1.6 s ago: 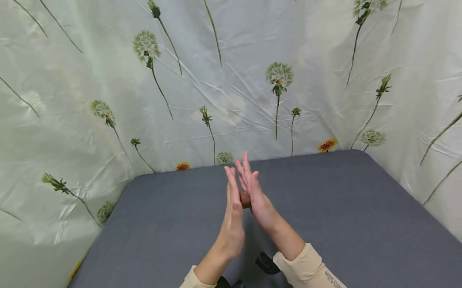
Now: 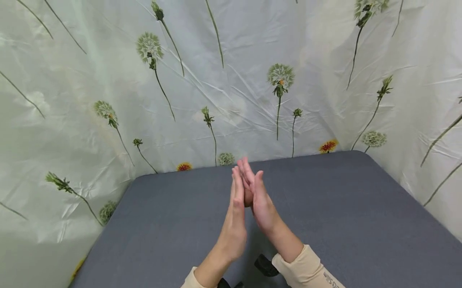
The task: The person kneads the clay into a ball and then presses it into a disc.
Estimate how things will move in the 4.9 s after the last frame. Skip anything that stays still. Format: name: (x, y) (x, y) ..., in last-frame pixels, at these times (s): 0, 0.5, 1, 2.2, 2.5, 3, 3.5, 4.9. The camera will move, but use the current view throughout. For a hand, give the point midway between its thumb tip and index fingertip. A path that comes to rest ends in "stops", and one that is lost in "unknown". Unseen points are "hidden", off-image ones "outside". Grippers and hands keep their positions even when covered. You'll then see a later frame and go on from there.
brown clay ball: (248, 198) (221, 199) (227, 196) (204, 197) (220, 192) (218, 191) (244, 188) (228, 187)
left hand: (231, 181) (202, 169) (203, 169) (181, 161) (204, 167) (199, 167) (228, 178) (207, 168)
right hand: (250, 164) (226, 181) (233, 175) (211, 189) (223, 178) (225, 178) (245, 163) (230, 174)

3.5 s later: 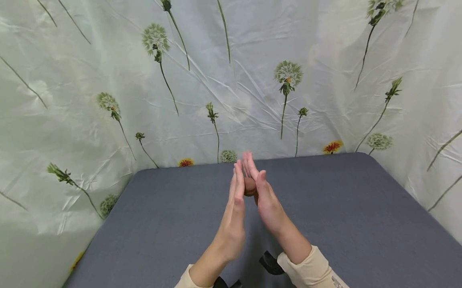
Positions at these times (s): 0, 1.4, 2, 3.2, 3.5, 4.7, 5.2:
brown clay ball: (250, 186) (234, 185) (227, 182) (226, 183) (228, 182) (222, 183) (231, 180)
left hand: (234, 176) (213, 165) (207, 162) (209, 164) (214, 165) (205, 163) (212, 165)
right hand: (252, 162) (236, 172) (230, 174) (235, 176) (236, 173) (227, 179) (234, 173)

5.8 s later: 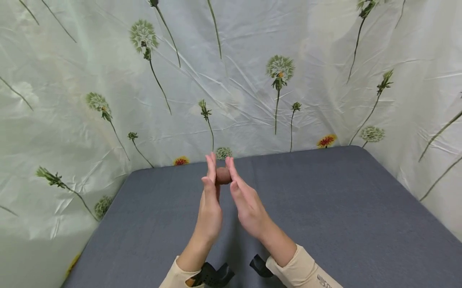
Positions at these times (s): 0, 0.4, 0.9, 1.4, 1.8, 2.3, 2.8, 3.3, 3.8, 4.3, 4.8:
brown clay ball: (223, 176) (205, 178) (216, 175) (221, 171) (213, 172) (213, 175) (221, 185) (232, 184) (221, 186) (204, 187) (225, 183)
left hand: (202, 162) (189, 158) (198, 160) (205, 163) (194, 159) (204, 161) (207, 161) (211, 166) (203, 164) unknown
right hand: (224, 173) (207, 187) (220, 177) (224, 173) (219, 177) (219, 178) (227, 175) (236, 170) (225, 177) (214, 187) (234, 171)

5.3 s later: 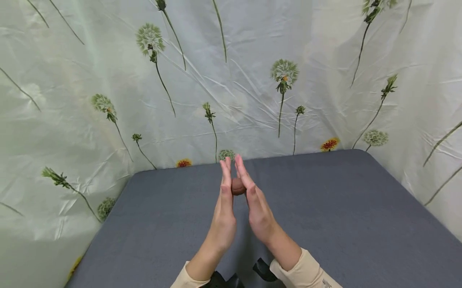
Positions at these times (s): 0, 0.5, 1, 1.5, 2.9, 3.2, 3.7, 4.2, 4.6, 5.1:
brown clay ball: (238, 186) (225, 186) (218, 190) (243, 187) (245, 189) (211, 193) (242, 188) (231, 188) (223, 193) (232, 191)
left hand: (216, 168) (207, 165) (196, 161) (226, 172) (219, 171) (193, 159) (222, 170) (213, 165) (202, 163) (214, 167)
right hand: (238, 172) (233, 181) (228, 183) (247, 168) (247, 169) (224, 188) (243, 169) (237, 172) (232, 178) (237, 174)

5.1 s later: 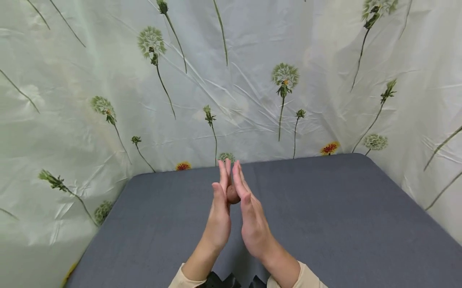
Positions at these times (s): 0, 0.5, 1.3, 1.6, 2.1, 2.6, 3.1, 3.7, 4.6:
brown clay ball: (233, 194) (217, 198) (218, 198) (248, 197) (222, 198) (222, 199) (248, 196) (219, 197) (219, 199)
left hand: (216, 169) (197, 164) (202, 166) (228, 178) (204, 166) (201, 166) (231, 179) (199, 165) (199, 164)
right hand: (239, 177) (224, 187) (225, 187) (246, 172) (229, 182) (228, 183) (247, 170) (223, 186) (222, 187)

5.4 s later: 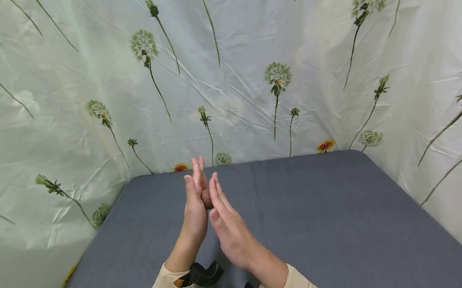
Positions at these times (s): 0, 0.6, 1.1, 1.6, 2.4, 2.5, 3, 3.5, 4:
brown clay ball: (207, 199) (214, 199) (234, 198) (217, 199) (214, 199) (226, 198) (206, 201) (220, 199) (239, 199)
left hand: (188, 166) (196, 167) (216, 175) (200, 170) (196, 168) (208, 173) (189, 165) (206, 171) (219, 179)
right hand: (211, 191) (221, 184) (233, 174) (223, 182) (217, 183) (226, 178) (212, 190) (227, 180) (238, 172)

